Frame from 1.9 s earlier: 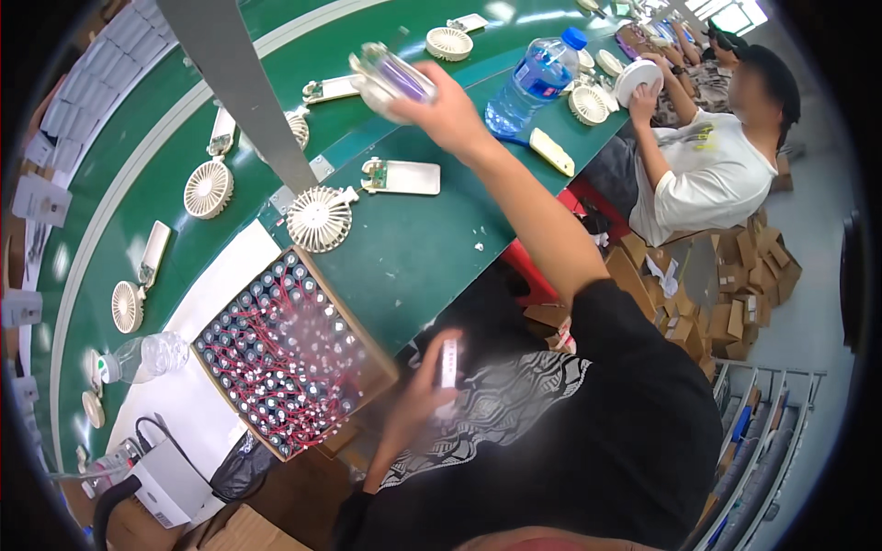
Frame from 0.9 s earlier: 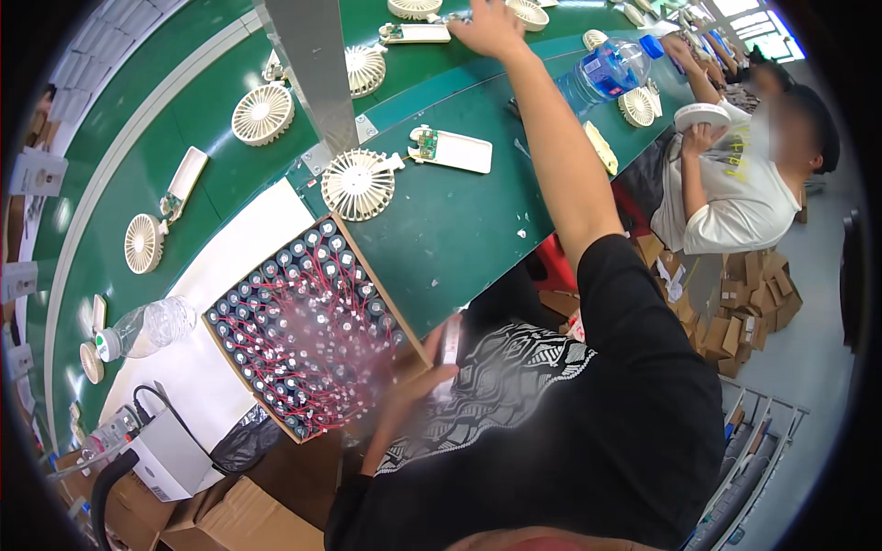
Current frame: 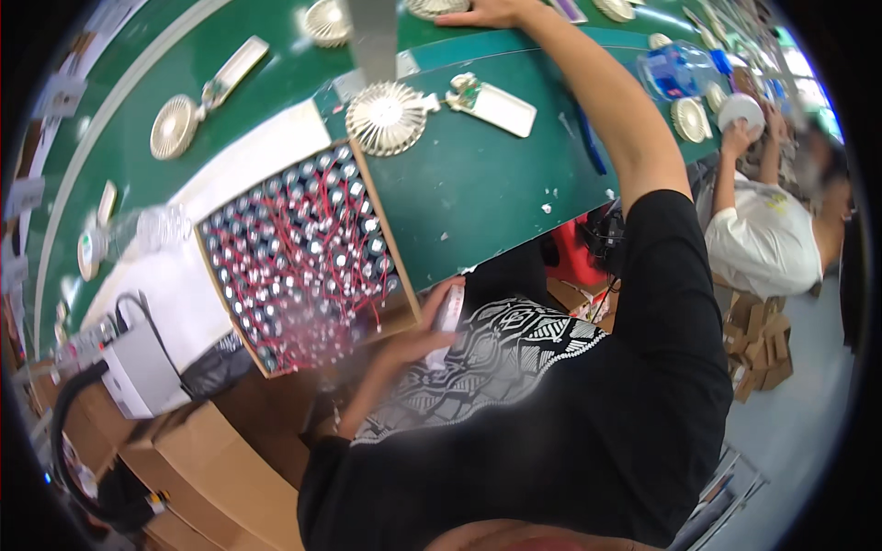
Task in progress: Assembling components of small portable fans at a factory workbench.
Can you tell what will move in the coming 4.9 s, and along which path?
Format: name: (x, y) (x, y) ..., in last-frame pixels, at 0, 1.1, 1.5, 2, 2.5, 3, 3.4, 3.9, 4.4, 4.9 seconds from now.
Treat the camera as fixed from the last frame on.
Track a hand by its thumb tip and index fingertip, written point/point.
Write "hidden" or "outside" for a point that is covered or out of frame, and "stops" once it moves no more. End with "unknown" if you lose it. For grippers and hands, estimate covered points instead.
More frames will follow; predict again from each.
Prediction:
white foam tape roll: (446, 322) (456, 320) (449, 322) (441, 321) (430, 316) (429, 314) (430, 314) (432, 304) (455, 306) (456, 308)
cream portable fan: (451, 7) (481, 171) stops
purple battery with red lead: hidden (407, 274) (501, 281) (490, 316) (486, 327) (482, 321) (482, 324) (479, 311) (495, 318) (485, 325)
left hand: (457, 339)/(457, 277) (471, 347)/(445, 284) (461, 342)/(429, 276) (457, 350)/(421, 283) (451, 339)/(400, 282) (442, 342)/(426, 284) (451, 339)/(430, 283) (447, 329)/(407, 270) (454, 365)/(407, 268) (486, 352)/(443, 264)
right hand: (445, 27)/outside (427, 285)/(413, 264) (529, 295)/(517, 254) (483, 326)/(469, 310) (477, 337)/(473, 314) (476, 332)/(473, 307) (475, 335)/(471, 314) (476, 325)/(472, 300) (494, 331)/(488, 310) (482, 341)/(476, 320)

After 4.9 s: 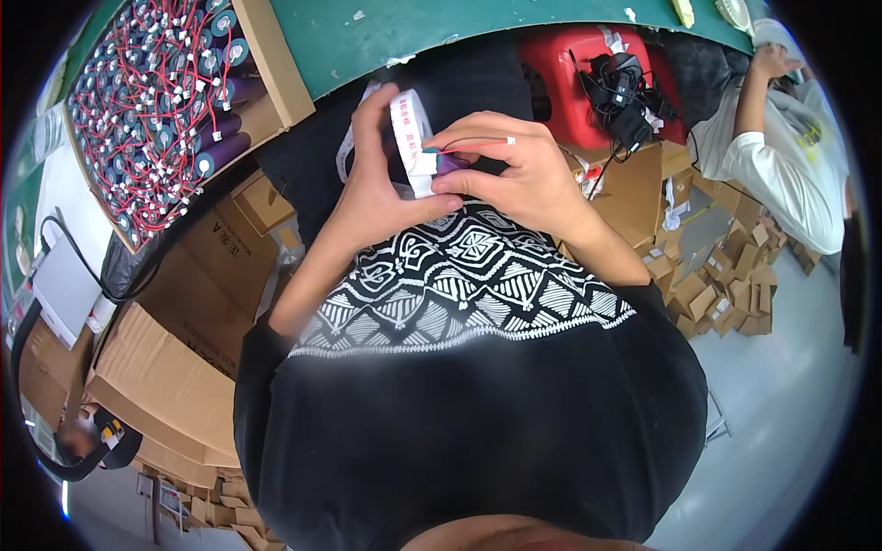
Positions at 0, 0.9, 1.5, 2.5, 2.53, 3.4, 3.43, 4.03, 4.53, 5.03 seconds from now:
white foam tape roll: (409, 143) (382, 158) (405, 165) (426, 166) (426, 166) (427, 167) (427, 168) (499, 112) (473, 22) (471, 24)
purple battery with red lead: (448, 163) (447, 156) (444, 178) (480, 184) (480, 185) (602, 140) (605, 127) outside outside outside
left hand: (453, 206)/(391, 83) (402, 187)/(333, 111) (439, 215)/(383, 110) (438, 209)/(419, 117) (438, 209)/(419, 118) (442, 208)/(423, 122) (441, 209)/(424, 122) (495, 177)/(569, 69) (481, 72)/outside (478, 75)/outside
right hand: (443, 187)/(434, 155) (434, 170)/(441, 142) (431, 186)/(441, 162) (458, 206)/(473, 205) (458, 207)/(472, 205) (556, 151)/(587, 134) (561, 141)/(590, 122) outside outside outside

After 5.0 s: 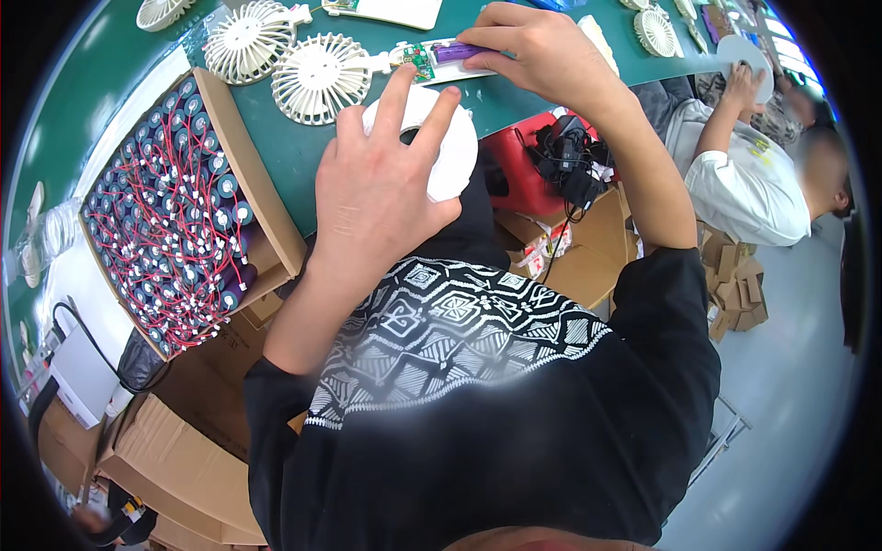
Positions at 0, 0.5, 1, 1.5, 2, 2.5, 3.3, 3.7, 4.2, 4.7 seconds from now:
white foam tape roll: (420, 142) (424, 143) (425, 144) (425, 139) (432, 132) (449, 138) (381, 263) (372, 241) (373, 249) (379, 249)
cream portable fan: (378, 65) (378, 65) (386, 63) (388, 60) (389, 48) (396, 58) (376, 64) (456, 32) outside outside
purple battery with red lead: (462, 52) (461, 60) (469, 64) (468, 69) (458, 66) (454, 75) hidden hidden hidden hidden
cream portable fan: (168, 10) (168, 10) (168, 10) (168, 10) (168, 10) (168, 10) (168, 10) (168, 10) (168, 10) outside
left hand: (432, 185)/(455, 95) (432, 188)/(457, 104) (431, 188)/(459, 101) (436, 184)/(462, 96) (443, 177)/(464, 85) (447, 187)/(468, 84) (399, 294)/(378, 214) (384, 269)/(367, 201) (387, 269)/(367, 221) (393, 275)/(374, 221)
right hand: (473, 60)/(473, 38) (476, 66)/(468, 47) (489, 85)/(481, 50) (472, 84)/(473, 55) (454, 75)/(467, 61) (459, 91)/(467, 76) (375, 88)/(385, 42) (469, 46)/(474, 15) outside outside

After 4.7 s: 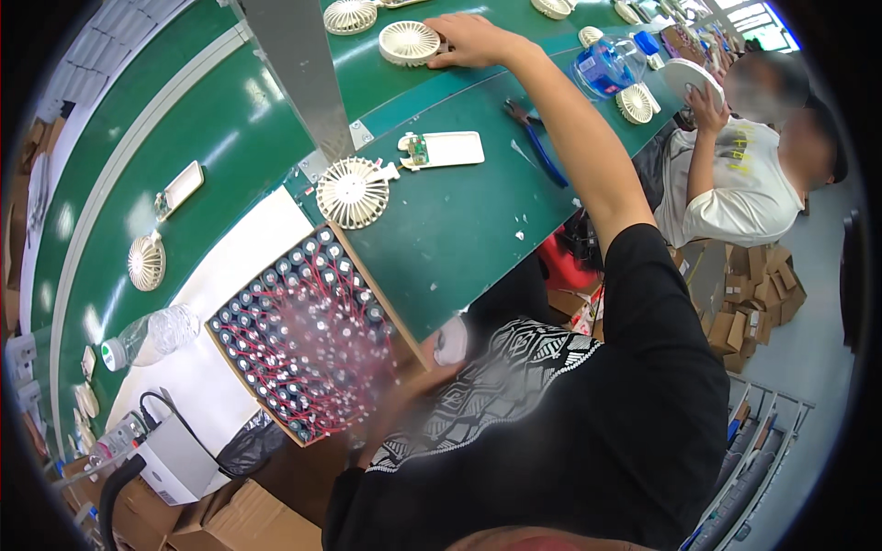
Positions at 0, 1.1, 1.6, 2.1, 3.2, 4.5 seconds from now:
white foam tape roll: (449, 342) (454, 326) (454, 326) (441, 348) (439, 339) (421, 358)
cream portable fan: (433, 44) hidden (430, 234) (444, 255) stops
purple battery with red lead: hidden (392, 305) (392, 305) (393, 304) (481, 348) (484, 363)
left hand: (463, 362)/(441, 319) (468, 354)/(446, 301) (470, 354)/(446, 302) (470, 357)/(427, 309) (485, 364)/(397, 316) (463, 386)/(386, 333)
right hand: (432, 58)/(424, 31) (454, 35)/(458, 21) (459, 234)/(464, 211) (399, 354)/(409, 344) (469, 357)/(458, 334) (473, 375)/(479, 375)

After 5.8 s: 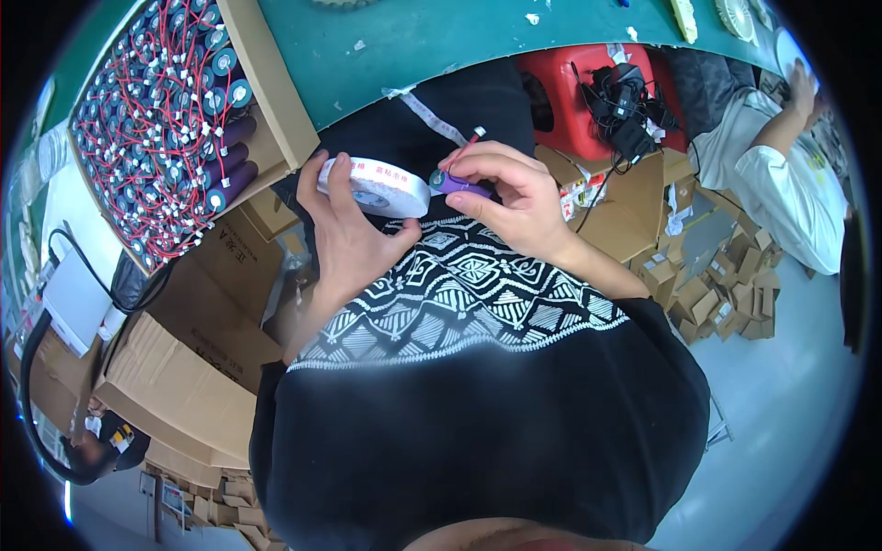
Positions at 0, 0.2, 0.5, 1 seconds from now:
left hand: (400, 217)/(338, 152) (397, 215)/(350, 153) (397, 216)/(363, 158) (399, 217)/(381, 159)

